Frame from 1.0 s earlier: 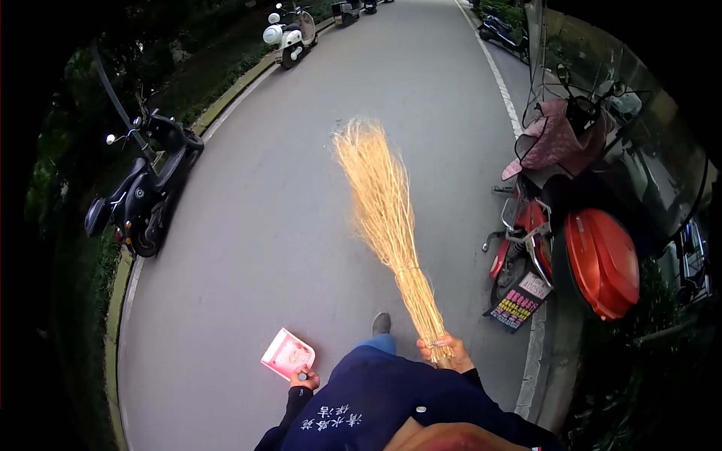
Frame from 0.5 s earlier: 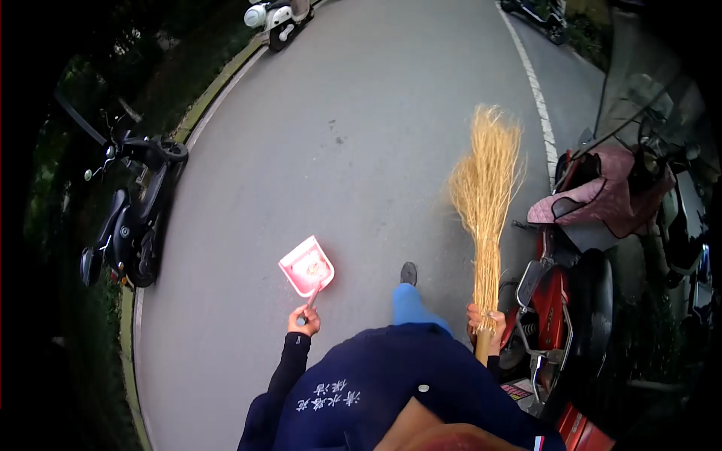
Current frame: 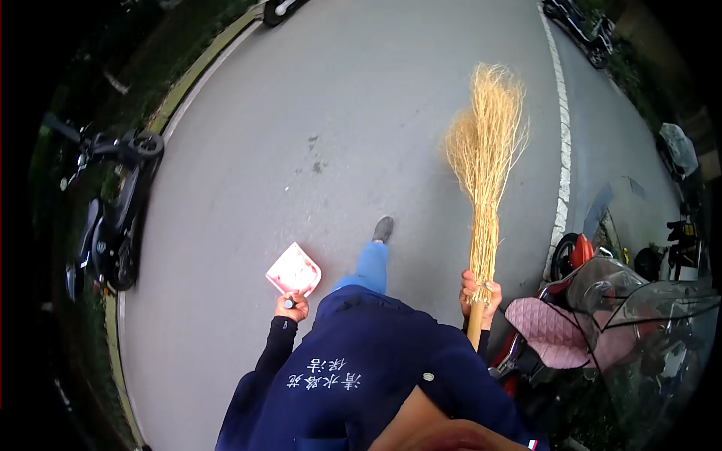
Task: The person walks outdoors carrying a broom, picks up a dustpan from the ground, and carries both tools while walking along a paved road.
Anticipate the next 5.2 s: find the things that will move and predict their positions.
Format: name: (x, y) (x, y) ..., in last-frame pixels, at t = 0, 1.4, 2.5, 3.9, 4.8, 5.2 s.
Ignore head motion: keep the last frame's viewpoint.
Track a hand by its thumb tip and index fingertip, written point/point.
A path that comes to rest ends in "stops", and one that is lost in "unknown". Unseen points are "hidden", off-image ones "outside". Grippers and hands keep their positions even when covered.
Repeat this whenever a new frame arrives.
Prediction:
straw broom: (486, 197) outside outside outside stops
pink dustpan: (293, 272) outside outside outside outside outside
left hand: (295, 290)/(290, 296) outside outside outside outside outside
right hand: (492, 284)/(473, 270) (549, 6)/(543, 7) outside outside stops

